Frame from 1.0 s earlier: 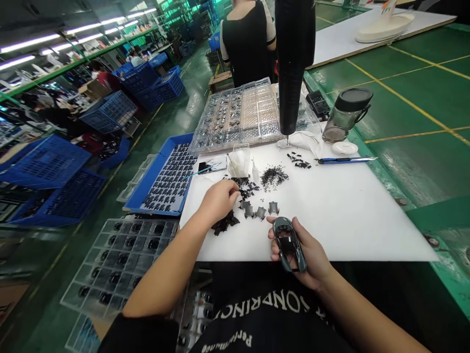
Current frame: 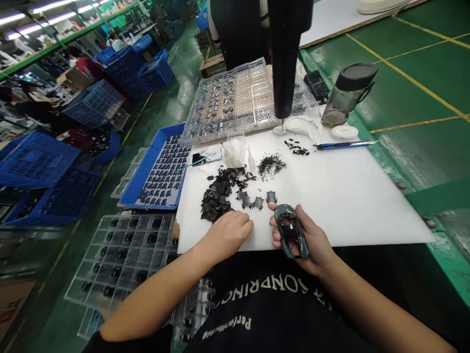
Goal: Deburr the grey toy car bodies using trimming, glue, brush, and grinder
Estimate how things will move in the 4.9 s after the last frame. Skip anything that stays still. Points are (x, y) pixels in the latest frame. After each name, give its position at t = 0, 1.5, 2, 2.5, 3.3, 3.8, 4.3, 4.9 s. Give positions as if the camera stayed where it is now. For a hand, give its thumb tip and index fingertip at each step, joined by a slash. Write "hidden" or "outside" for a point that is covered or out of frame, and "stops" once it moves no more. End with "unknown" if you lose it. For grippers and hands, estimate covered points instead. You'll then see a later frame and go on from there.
grey toy car body with windows: (291, 232) (275, 242) (276, 249) (270, 246) (274, 235) (282, 237) (285, 232) (280, 233)
black hanging electric screwdriver: (286, 44) (286, 44) (286, 44) (286, 44) (286, 44) (286, 44) (290, 8) (229, 143)
left hand: (245, 224)/(248, 228) (264, 240)/(270, 232) (257, 242)/(270, 215) (254, 251)/(259, 205) (261, 212)/(263, 212) (277, 211)/(276, 218) (288, 13)/(284, 13) (255, 179)/(273, 138)
right hand: (292, 204)/(271, 206) (273, 213)/(254, 215) (270, 215)/(249, 228) (274, 221)/(264, 226) (277, 224)/(267, 220) (282, 214)/(270, 217) (289, 212)/(278, 213) (282, 210)/(273, 213)

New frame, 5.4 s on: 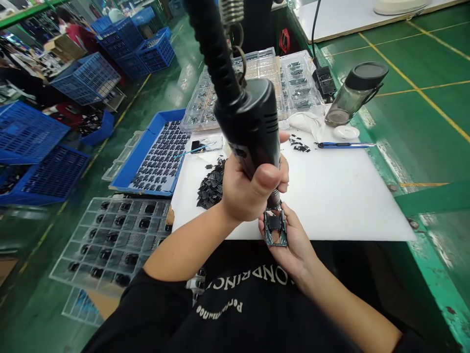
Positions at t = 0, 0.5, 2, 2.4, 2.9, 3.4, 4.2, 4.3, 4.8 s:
grey toy car body with windows: (275, 226) (275, 229) (260, 216) (264, 216) (268, 217) stops
black hanging electric screwdriver: (253, 132) (266, 142) (253, 133) (250, 133) (250, 135) (247, 126) (246, 125) (244, 127) (300, 44)
left hand: (275, 167)/(289, 139) (303, 186)/(293, 157) (278, 140)/(264, 126) (274, 140)/(262, 127) (273, 140)/(260, 128) (278, 140)/(276, 118) (283, 149)/(279, 122) (283, 152)/(282, 124) (315, 73)/(320, 69)
right hand: (279, 203)/(272, 204) (278, 202)/(271, 204) (255, 225)/(251, 220) (256, 220)/(261, 209) (274, 191)/(275, 190) (271, 190)/(271, 193) (276, 196)/(278, 202) (273, 198)/(279, 203) (270, 226)/(275, 205)

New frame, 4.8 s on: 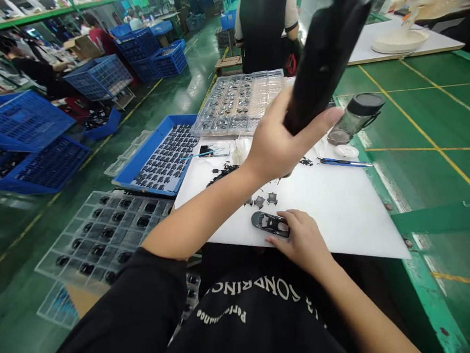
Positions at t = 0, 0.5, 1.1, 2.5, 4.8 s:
grey toy car body with windows: (270, 225) (281, 225) (267, 233) (259, 243) hidden
black hanging electric screwdriver: (317, 78) (315, 68) stops
left hand: (333, 105)/(333, 99) (284, 167)/(281, 149) (261, 227)/(262, 217) (255, 267)/(255, 238) (136, 223)/(134, 223)
right hand: (271, 234)/(277, 214) (275, 228)/(277, 215) (272, 227)/(263, 242) (259, 258)/(261, 230) unknown

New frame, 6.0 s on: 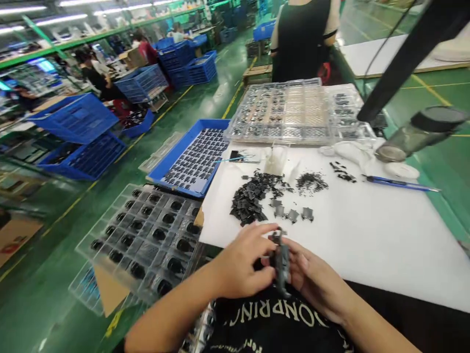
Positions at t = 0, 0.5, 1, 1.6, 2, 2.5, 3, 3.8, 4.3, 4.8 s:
grey toy car body shell: (281, 263) (356, 261) (349, 254) (347, 256) (342, 253) (341, 260) (329, 253) (332, 252) (328, 255) (329, 256)
small dark grey plastic panel: (292, 216) (292, 216) (284, 227) (275, 235) (269, 240) (300, 269) (335, 256) (328, 259) (325, 261) (324, 260)
left hand: (265, 265)/(271, 253) (288, 223)/(287, 211) (282, 233)/(284, 230) (265, 240)/(275, 234) (261, 244)/(267, 240) (278, 274)/(298, 272) (334, 285)/(339, 274) (326, 282)/(327, 276) (322, 299)/(331, 274) (315, 294)/(330, 273)
right hand: (299, 254)/(278, 242) (357, 268)/(340, 248) (369, 237)/(339, 229) (364, 235)/(334, 223) (366, 237)/(332, 223) (353, 236)/(322, 226) (347, 239)/(318, 225) (353, 245)/(321, 229) stops

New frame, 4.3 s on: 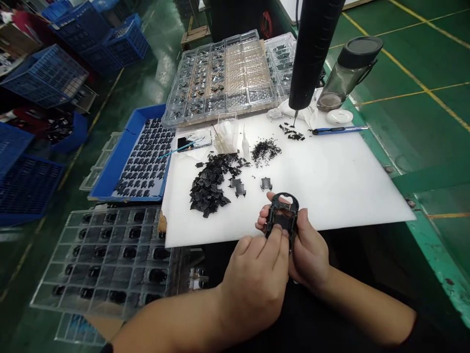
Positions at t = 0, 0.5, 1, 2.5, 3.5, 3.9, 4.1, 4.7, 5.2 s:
grey toy car body shell: (281, 218) (282, 218) (279, 218) (263, 223) (267, 225) (267, 225) (265, 224) (267, 230) (267, 230)
small dark grey plastic panel: (281, 224) (281, 223) (279, 216) (263, 225) (266, 225) (267, 226) (265, 225) (267, 231) (267, 231)
left hand: (282, 259)/(288, 233) (278, 256)/(287, 232) (275, 247)/(271, 215) (270, 245)/(254, 201) (277, 251)/(260, 206) (275, 249)/(260, 207) (275, 250)/(256, 203) (277, 265)/(254, 210) (276, 262)/(256, 211)
right hand: (302, 202)/(273, 195) (301, 203)/(274, 196) (296, 198)/(268, 192) (258, 221)/(257, 230) (258, 220)/(259, 231) (259, 221)/(260, 232) (259, 224)/(257, 231) (261, 233)/(258, 235) (262, 232)/(259, 237)

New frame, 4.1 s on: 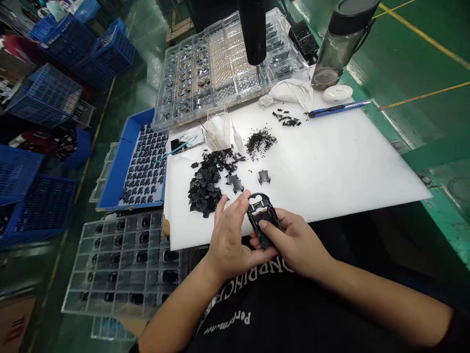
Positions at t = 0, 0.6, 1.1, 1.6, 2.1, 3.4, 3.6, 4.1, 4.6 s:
grey toy car body shell: (264, 220) (266, 226) (266, 225) (267, 225) (283, 230) (251, 226) stops
small dark grey plastic panel: (264, 221) (267, 227) (266, 226) (267, 226) hidden (252, 227) (254, 228) (253, 224) (255, 224)
left hand: (277, 245)/(250, 199) (280, 260)/(249, 206) (280, 257)/(250, 208) (286, 263)/(255, 205) (309, 271)/(282, 181) (279, 262)/(224, 226) (279, 259)/(225, 230) (271, 253)/(220, 219) (272, 250)/(223, 219)
right hand: (258, 220)/(257, 227) (261, 228)/(258, 232) (262, 228)/(259, 233) (260, 230)/(260, 231) (271, 230)/(270, 231) (253, 223)/(252, 235) (255, 224)/(257, 239) (252, 222)/(252, 228) (253, 221)/(254, 229)

